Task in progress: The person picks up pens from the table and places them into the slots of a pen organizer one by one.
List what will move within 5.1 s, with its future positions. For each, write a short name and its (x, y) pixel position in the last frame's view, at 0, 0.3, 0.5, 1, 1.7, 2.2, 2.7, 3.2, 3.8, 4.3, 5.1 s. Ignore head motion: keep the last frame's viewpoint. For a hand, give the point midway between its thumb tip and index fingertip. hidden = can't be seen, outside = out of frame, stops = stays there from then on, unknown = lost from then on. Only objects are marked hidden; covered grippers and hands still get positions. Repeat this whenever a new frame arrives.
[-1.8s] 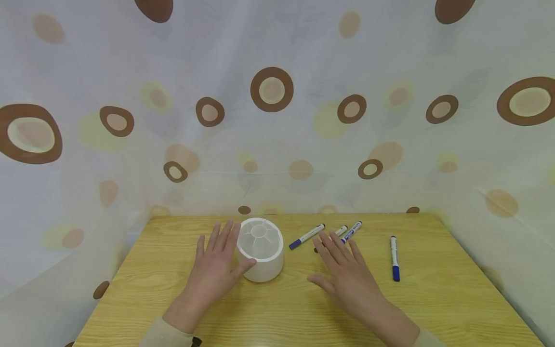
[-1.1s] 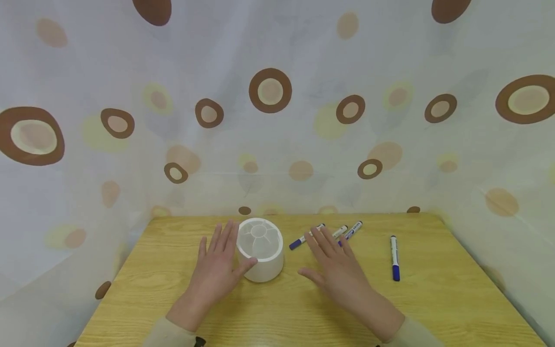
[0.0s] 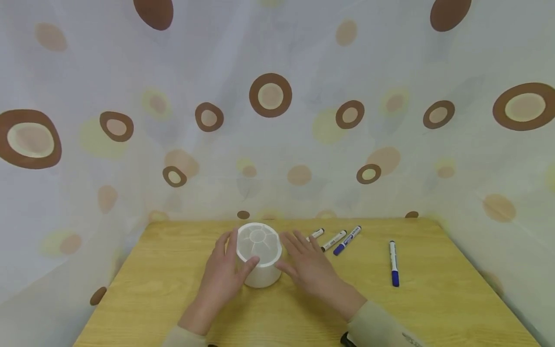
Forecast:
left hand: (254, 240) (254, 240) (254, 240) (252, 240) (258, 241) (261, 241) (262, 242) (264, 245) (266, 246) unknown
right hand: (285, 246) (283, 247) (282, 248) (283, 255) (282, 268) (284, 274) (294, 267) (316, 238) (323, 227) (324, 225) (321, 232)

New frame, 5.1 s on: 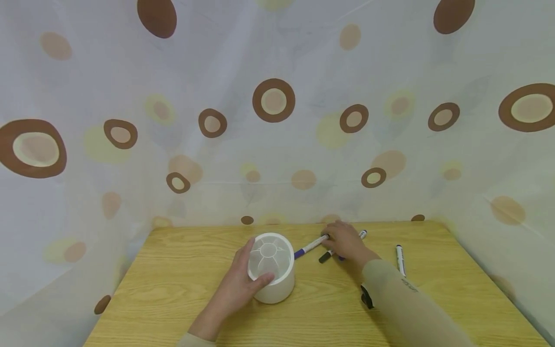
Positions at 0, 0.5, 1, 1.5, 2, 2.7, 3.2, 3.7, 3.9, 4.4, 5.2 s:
white marker with blue cap: (311, 246) (310, 240) (312, 233) (315, 230) (308, 224) (298, 218) (287, 224) (280, 230) (277, 234) (272, 239) (272, 239)
right hand: (326, 236) (327, 236) (328, 226) (328, 217) (324, 210) (316, 205) (305, 209) (294, 213) (291, 215) (304, 215) (337, 221)

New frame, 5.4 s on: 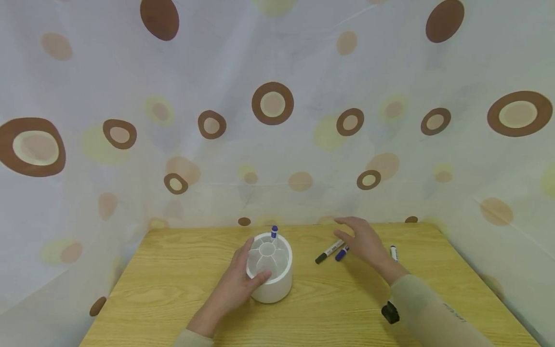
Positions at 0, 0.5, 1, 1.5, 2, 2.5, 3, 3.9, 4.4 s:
white marker with black cap: (331, 250) (331, 250) (331, 250) (331, 249) (330, 251) (329, 252) (327, 253) (324, 257) (322, 256)
right hand: (338, 223) (346, 230) (347, 233) (346, 238) (346, 240) (345, 242) (342, 241) (342, 245) (342, 246)

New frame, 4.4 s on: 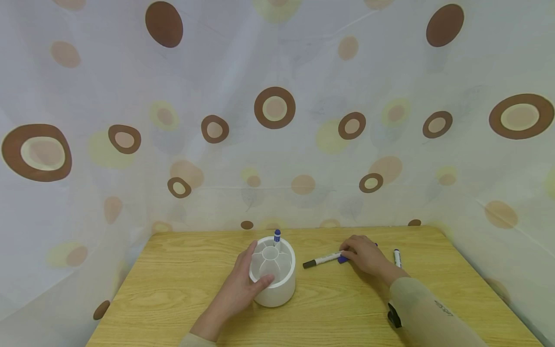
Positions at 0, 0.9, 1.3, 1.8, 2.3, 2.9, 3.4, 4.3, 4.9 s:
white marker with black cap: (325, 259) (326, 246) (326, 238) (323, 232) (321, 231) (313, 233) (307, 237) (298, 243) (292, 247)
right hand: (345, 249) (346, 242) (346, 232) (343, 225) (341, 222) (336, 222) (327, 225) (313, 228) (307, 227)

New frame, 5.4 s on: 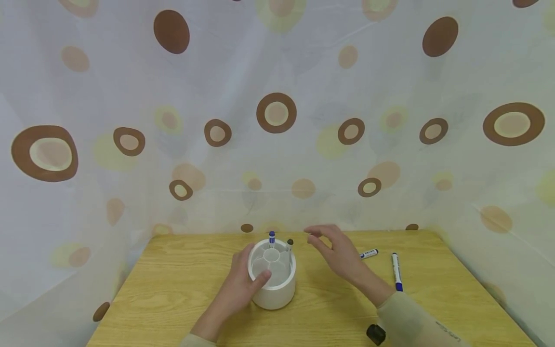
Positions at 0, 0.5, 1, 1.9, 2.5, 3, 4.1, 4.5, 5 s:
white marker with blue cap and blue label: (364, 255) (364, 255) (364, 255) (364, 255) (356, 257) (357, 259) (342, 247) (335, 241) (328, 241)
right hand: (312, 232) (335, 233) (354, 238) (373, 249) (373, 252) (374, 256) (359, 243) (356, 238) (351, 239)

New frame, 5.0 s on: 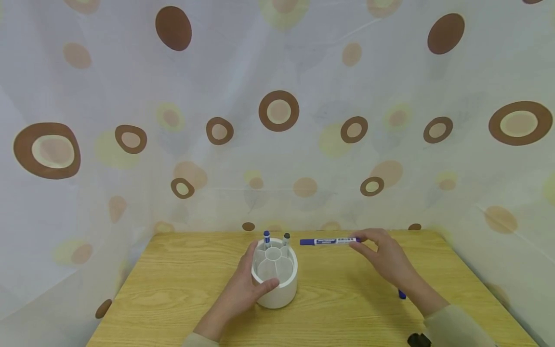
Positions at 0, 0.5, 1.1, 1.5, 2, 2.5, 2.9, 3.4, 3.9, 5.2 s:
white marker with blue cap and blue label: (330, 241) (322, 245) (313, 250) (309, 252) (304, 252) (300, 255) (281, 243) stops
right hand: (354, 238) (344, 242) (333, 243) (326, 242) (321, 236) (321, 234) (325, 235) (333, 240) (345, 242) (387, 249)

